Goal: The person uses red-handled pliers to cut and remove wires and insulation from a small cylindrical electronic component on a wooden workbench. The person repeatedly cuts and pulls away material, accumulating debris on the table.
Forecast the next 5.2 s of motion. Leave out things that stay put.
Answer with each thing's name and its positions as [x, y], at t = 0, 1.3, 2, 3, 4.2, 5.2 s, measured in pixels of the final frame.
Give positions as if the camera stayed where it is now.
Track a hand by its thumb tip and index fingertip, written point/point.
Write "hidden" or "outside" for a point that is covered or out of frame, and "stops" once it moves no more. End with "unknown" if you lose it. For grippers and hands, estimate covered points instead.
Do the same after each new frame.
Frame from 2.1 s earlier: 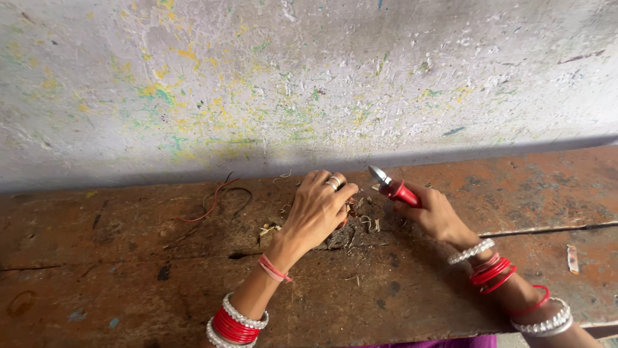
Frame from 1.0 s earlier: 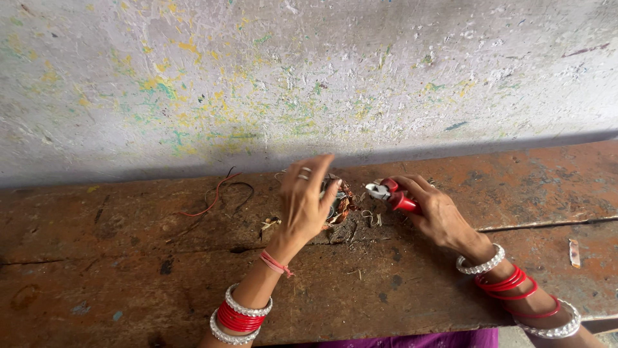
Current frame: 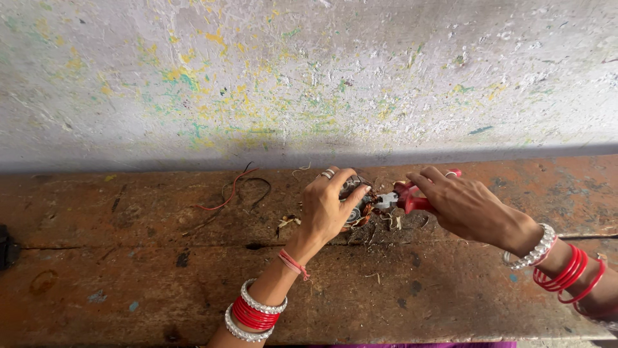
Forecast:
red-handled pliers: [417, 197] [439, 191] [440, 221] [451, 225] stops
left hand: [366, 188]/[354, 179] [359, 184]/[361, 176] [381, 193]/[357, 170] [379, 192]/[362, 174] [359, 180]/[347, 170] [354, 174]/[350, 168]
right hand: [424, 204]/[405, 178] [431, 207]/[429, 194] [430, 242]/[415, 193] [381, 222]/[378, 212] [371, 207]/[377, 192] [403, 192]/[398, 190]

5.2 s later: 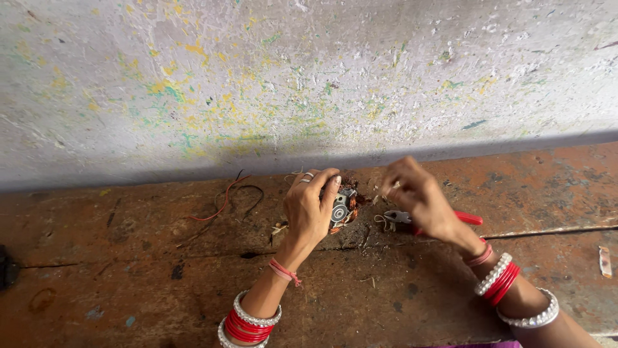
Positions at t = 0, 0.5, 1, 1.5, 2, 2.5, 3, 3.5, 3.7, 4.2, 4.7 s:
left hand: [336, 178]/[333, 172] [323, 173]/[329, 168] stops
right hand: [387, 194]/[383, 192] [368, 192]/[365, 171] [347, 200]/[342, 184] [366, 186]/[365, 153] [349, 188]/[343, 172] [349, 200]/[347, 171] [362, 202]/[352, 188] [368, 173]/[365, 187] [346, 189]/[366, 198] [376, 169]/[378, 203] [355, 218]/[364, 196]

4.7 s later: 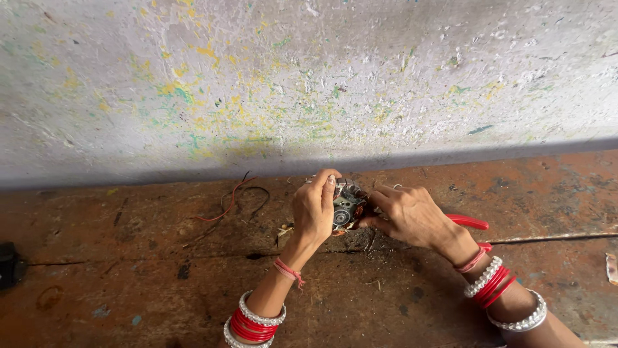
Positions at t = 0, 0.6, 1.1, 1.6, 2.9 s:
round motor stator with copper windings: [341, 208] [340, 208] [340, 208] [337, 205] [320, 214]
left hand: [330, 177]/[337, 179] [330, 177]/[337, 178] [330, 176]/[337, 178] [318, 177]/[329, 182] [309, 182]/[301, 200]
right hand: [361, 222]/[371, 200] [373, 203]/[381, 227] [369, 203]/[374, 227] [374, 192]/[371, 196] [353, 224]/[343, 198]

